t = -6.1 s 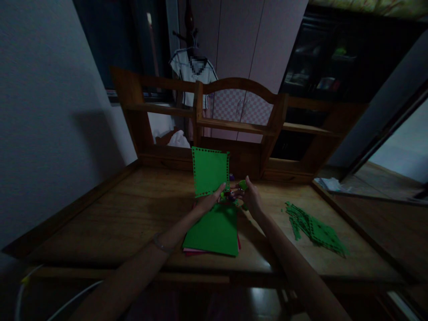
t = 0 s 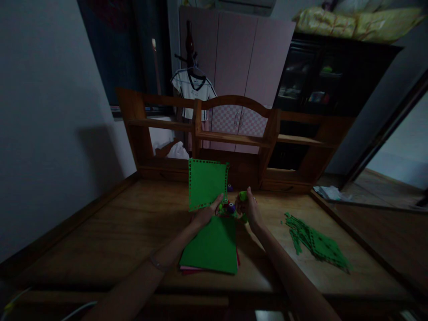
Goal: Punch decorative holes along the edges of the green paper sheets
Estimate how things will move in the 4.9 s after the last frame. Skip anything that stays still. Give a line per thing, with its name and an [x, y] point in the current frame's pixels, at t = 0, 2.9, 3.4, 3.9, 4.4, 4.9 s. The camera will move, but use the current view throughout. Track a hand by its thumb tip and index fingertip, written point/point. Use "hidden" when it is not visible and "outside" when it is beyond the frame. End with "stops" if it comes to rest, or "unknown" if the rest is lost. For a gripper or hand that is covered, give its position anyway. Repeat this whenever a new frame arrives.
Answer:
green paper sheet with punched edges: [207, 184] hidden hidden [207, 184] [190, 178] [216, 242]
green frog-shaped hole punch: [243, 196] [239, 203] [239, 204] [245, 201] [243, 205] [262, 222]
right hand: [251, 190]/[239, 202] [232, 205]/[232, 205] [231, 204]/[231, 205] [235, 199]/[234, 203] [235, 211]/[240, 208] [259, 233]/[259, 226]

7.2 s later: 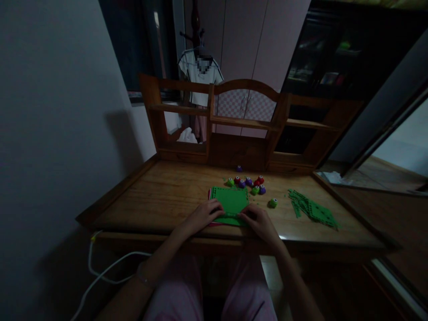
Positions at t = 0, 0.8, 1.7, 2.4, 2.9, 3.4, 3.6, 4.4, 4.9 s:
left hand: [225, 213]/[224, 214] [220, 217]/[233, 218] [223, 221]/[234, 221] [221, 225]/[235, 221] [220, 229]/[231, 220] [212, 231]/[224, 218] [209, 230]/[221, 219] [237, 242]/[240, 224] [245, 242]/[247, 224]
right hand: [241, 214]/[242, 217] [240, 215]/[242, 216] [240, 216]/[240, 209] [248, 228]/[238, 219] [252, 230]/[245, 217] stops

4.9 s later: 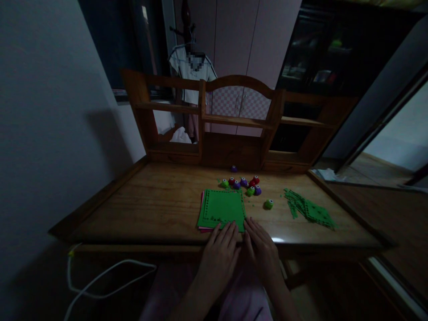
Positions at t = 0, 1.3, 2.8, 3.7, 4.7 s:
left hand: [239, 249]/[242, 229] [236, 245]/[239, 229] [192, 238]/[203, 228] [215, 237]/[224, 224] [197, 238]/[206, 224]
right hand: [248, 237]/[243, 223] [249, 238]/[247, 224] [241, 238]/[234, 222] [241, 237]/[234, 225] [242, 236]/[233, 226]

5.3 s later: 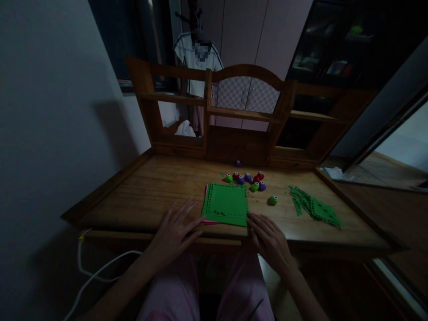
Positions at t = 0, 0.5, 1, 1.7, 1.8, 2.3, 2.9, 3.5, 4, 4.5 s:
left hand: [199, 230]/[207, 217] [200, 220]/[207, 210] [210, 203]/[213, 201] [209, 205]/[213, 201] [209, 206]/[213, 201] [207, 211]/[215, 202] [205, 211]/[215, 202] [208, 210]/[215, 202] [210, 211]/[214, 201] [214, 215]/[214, 201]
right hand: [255, 232]/[246, 221] [255, 229]/[258, 213] [222, 217]/[224, 208] [210, 217]/[210, 211] [209, 216]/[209, 211] [207, 215]/[209, 212] [208, 216]/[208, 216] [217, 220]/[214, 211] [216, 220]/[215, 218] [223, 223]/[217, 212]

